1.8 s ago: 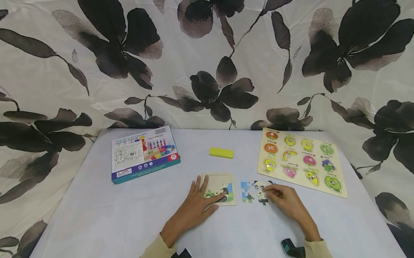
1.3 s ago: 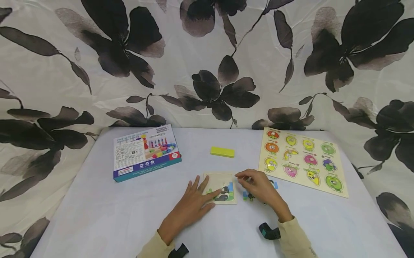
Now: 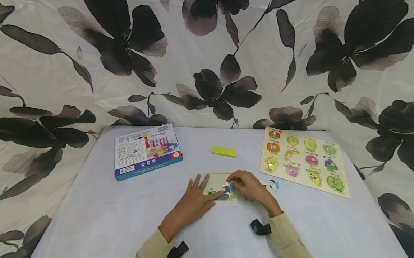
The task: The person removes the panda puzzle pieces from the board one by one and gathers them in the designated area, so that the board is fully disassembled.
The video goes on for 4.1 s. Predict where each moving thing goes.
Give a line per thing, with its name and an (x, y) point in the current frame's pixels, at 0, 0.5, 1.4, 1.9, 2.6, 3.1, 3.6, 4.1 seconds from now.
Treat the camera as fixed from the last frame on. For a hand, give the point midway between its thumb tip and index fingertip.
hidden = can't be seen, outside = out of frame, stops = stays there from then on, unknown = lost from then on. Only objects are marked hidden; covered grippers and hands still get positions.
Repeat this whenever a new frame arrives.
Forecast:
blue-edged panda jigsaw piece: (228, 188) (228, 187) (228, 186) (229, 186) (229, 187) (229, 186) (245, 181) (269, 188)
right hand: (223, 182) (223, 182) (223, 182) (224, 182) (224, 182) (225, 180) (240, 174) (263, 181)

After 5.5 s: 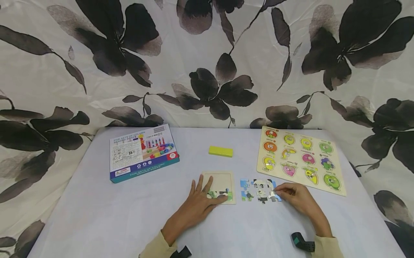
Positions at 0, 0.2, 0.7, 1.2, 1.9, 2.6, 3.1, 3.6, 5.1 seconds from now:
light green corner jigsaw piece: (210, 195) (210, 195) (210, 195) (210, 195) (210, 195) (209, 193) (209, 192) (209, 192) (247, 204)
right hand: (269, 190) (269, 190) (269, 191) (270, 188) (219, 178) (206, 185) (207, 185) (204, 188) (243, 198)

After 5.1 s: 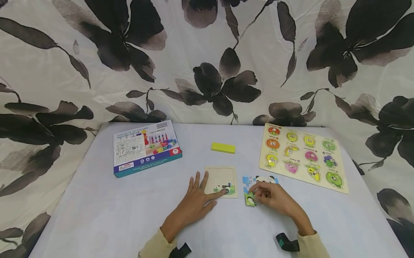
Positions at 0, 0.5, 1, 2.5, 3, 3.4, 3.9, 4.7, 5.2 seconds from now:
black and green panda jigsaw piece: (220, 189) (220, 189) (220, 189) (219, 190) (219, 190) (219, 190) (220, 190) (227, 183) (255, 184)
right hand: (245, 194) (246, 201) (245, 201) (214, 185) (214, 185) (213, 187) (213, 188) (223, 180) (248, 181)

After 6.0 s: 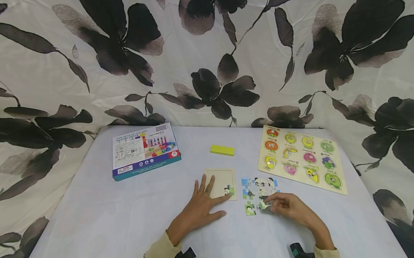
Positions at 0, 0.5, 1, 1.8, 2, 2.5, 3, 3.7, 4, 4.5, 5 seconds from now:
right hand: (261, 204) (260, 206) (258, 205) (243, 187) (232, 185) (223, 188) (223, 187) (222, 187) (223, 189) (223, 187) (227, 184)

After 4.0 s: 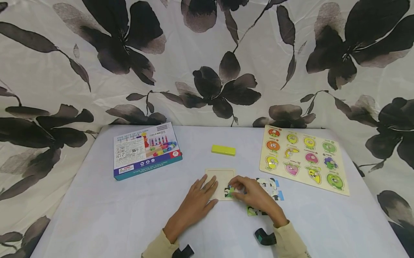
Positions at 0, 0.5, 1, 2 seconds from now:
green corner jigsaw piece with panda foot: (229, 192) (230, 192) (232, 189) (277, 198)
right hand: (224, 189) (224, 188) (228, 185) (271, 191)

